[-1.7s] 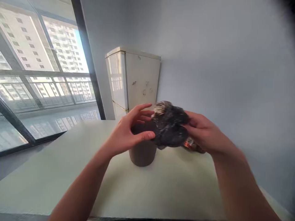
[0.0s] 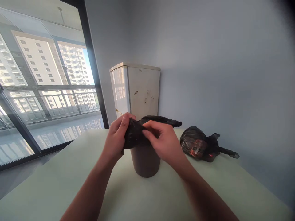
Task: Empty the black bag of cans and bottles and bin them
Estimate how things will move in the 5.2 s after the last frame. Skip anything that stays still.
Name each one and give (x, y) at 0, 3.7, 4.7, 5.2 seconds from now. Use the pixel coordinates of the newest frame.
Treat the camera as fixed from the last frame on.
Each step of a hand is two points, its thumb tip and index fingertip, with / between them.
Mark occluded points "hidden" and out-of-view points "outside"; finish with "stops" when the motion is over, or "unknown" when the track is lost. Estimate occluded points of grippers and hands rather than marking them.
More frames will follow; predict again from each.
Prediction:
black bin liner: (141, 130) (143, 135) (146, 147) (147, 148)
small brown trash bin: (146, 158) (146, 158) (146, 158) (144, 151)
left hand: (132, 114)/(135, 125) (127, 135)/(131, 131) (125, 151)/(127, 131) (133, 157)/(129, 132)
right hand: (141, 131)/(140, 130) (165, 136)/(164, 124) (170, 129)/(167, 133) unknown

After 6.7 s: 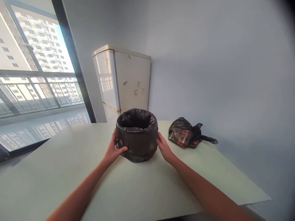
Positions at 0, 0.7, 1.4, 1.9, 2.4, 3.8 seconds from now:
black bin liner: (137, 135) (140, 126) (163, 110) (169, 114) (172, 115) (172, 115)
small brown trash bin: (137, 138) (141, 128) (163, 118) (168, 123) stops
black bag of cans and bottles: (185, 133) (185, 133) (185, 133) (185, 133) (185, 133) (144, 144)
left hand: (127, 147)/(118, 128) (119, 138)/(121, 133) (125, 143)/(127, 140) (127, 144)/(130, 142) (129, 145)/(131, 143) (133, 150)/(133, 151)
right hand: (155, 136)/(152, 131) (148, 126)/(144, 120) (169, 112)/(164, 107) (175, 116)/(170, 109) (203, 126)/(204, 125) (154, 147)/(153, 145)

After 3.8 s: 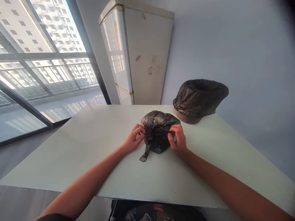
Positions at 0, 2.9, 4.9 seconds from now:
right hand: (169, 134)/(168, 132) (176, 210)/(179, 187) unknown

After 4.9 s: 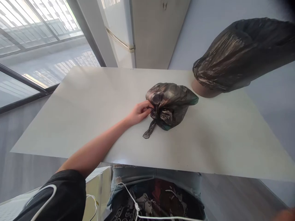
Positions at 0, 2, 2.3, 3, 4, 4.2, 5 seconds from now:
black bag of cans and bottles: (170, 106) (170, 106) (170, 106) (165, 103) (169, 95) (169, 92) (182, 90)
left hand: (153, 110)/(153, 112) (152, 107)/(151, 111) (151, 107)/(151, 111) (147, 104)/(149, 107) (142, 101)/(141, 101) (135, 95)/(134, 97) (148, 99)/(148, 98)

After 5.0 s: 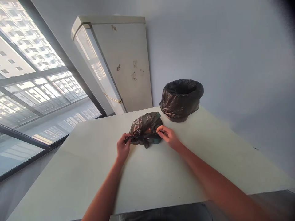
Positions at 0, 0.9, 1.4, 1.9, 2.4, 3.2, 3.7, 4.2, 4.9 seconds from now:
orange soda can: hidden hidden (147, 137) (147, 135) (145, 137) (143, 144) (141, 141) (144, 146) (146, 149)
left hand: (132, 138)/(131, 137) (120, 138)/(117, 134) (135, 143)/(136, 140) (136, 142)/(139, 138) (143, 146)/(146, 140) (135, 143)/(140, 139) (130, 140)/(134, 135) (142, 150)/(142, 142) (142, 147)/(146, 145)
right hand: (158, 131)/(158, 133) (161, 134)/(155, 132) (162, 134)/(155, 132) (153, 141)/(145, 136) (152, 139)/(145, 136) (149, 139)/(147, 140) (145, 147)/(144, 135) (143, 149)/(144, 140) (146, 146)/(147, 145)

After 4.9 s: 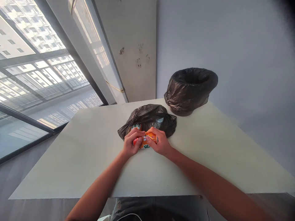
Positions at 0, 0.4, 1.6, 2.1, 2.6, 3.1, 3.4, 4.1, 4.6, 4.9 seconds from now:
orange soda can: (146, 140) (146, 139) (147, 139) (146, 137) (147, 137) (147, 137) (146, 138) (163, 121) (147, 130) (146, 133)
left hand: (142, 138)/(146, 137) (144, 138)/(147, 135) (144, 137)/(147, 134) (146, 138)/(148, 133) (145, 137)/(147, 134) (145, 138)/(148, 135) (144, 137)/(146, 136) (134, 128)/(135, 130) (138, 129)/(136, 122) (137, 129)/(135, 122)
right hand: (146, 137)/(147, 137) (147, 135)/(148, 135) (147, 135)/(148, 136) (145, 139)/(146, 132) (146, 137)/(145, 133) (147, 137)/(145, 136) (146, 139)/(145, 135) (163, 122)/(166, 117) (148, 141)/(143, 126) (158, 129)/(150, 125)

